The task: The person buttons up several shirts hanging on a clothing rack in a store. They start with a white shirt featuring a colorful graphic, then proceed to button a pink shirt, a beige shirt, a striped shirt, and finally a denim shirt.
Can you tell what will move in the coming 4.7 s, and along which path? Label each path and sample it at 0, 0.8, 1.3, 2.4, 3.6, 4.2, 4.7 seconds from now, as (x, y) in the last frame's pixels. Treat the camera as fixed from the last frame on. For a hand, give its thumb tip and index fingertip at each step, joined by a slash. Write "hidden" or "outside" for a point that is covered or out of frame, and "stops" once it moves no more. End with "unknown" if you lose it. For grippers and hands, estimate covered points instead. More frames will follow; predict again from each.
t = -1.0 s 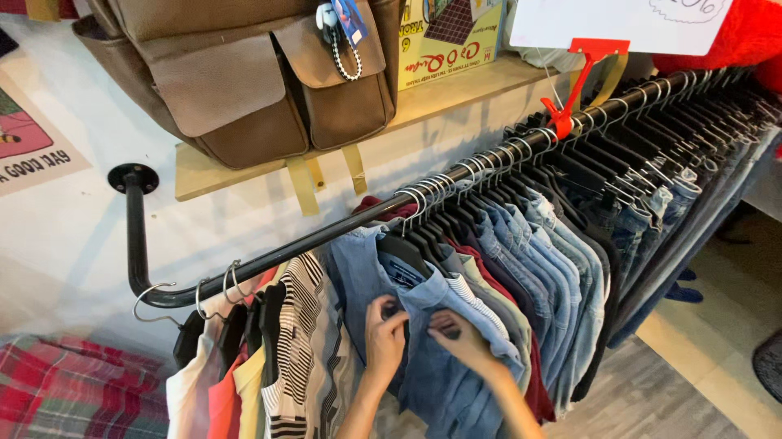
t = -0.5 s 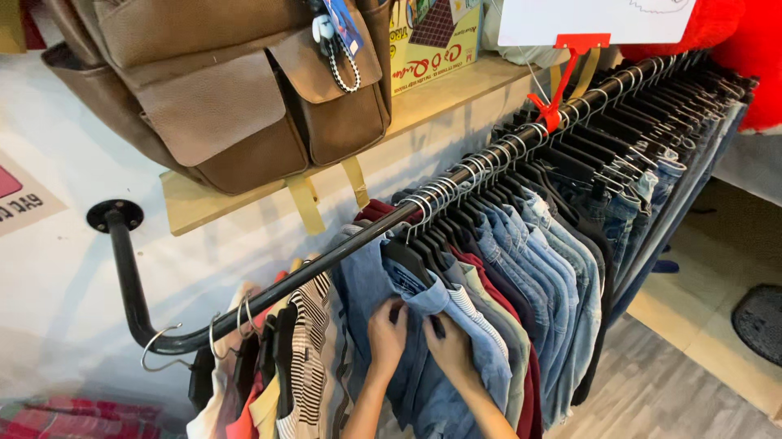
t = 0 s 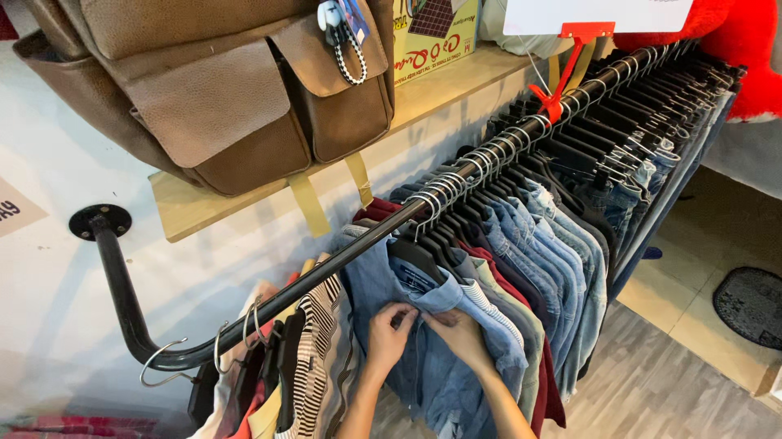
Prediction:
left hand: (414, 311)/(415, 313) (420, 318)/(417, 313) (405, 313)/(409, 313) (410, 329)/(414, 325) (413, 341)/(416, 341) (405, 344)/(410, 345) (412, 350)/(414, 352)
right hand: (423, 315)/(419, 310) (423, 316)/(422, 315) (422, 322)/(422, 321) (425, 337)/(424, 329) (423, 347)/(422, 337) (418, 352)/(414, 345) (413, 368)/(422, 352)

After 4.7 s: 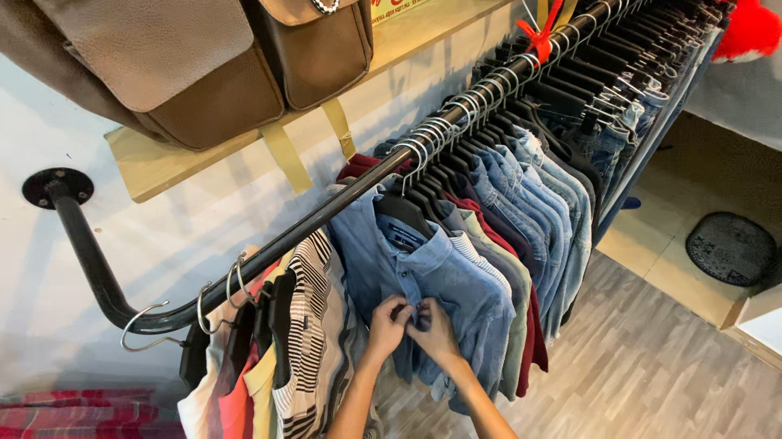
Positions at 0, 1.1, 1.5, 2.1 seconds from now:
left hand: (408, 307)/(409, 308) (413, 328)/(413, 326) (412, 329)/(414, 327) (409, 331)/(411, 334)
right hand: (409, 324)/(417, 308) (422, 331)/(419, 321) (417, 331)/(417, 324) (414, 334)/(412, 331)

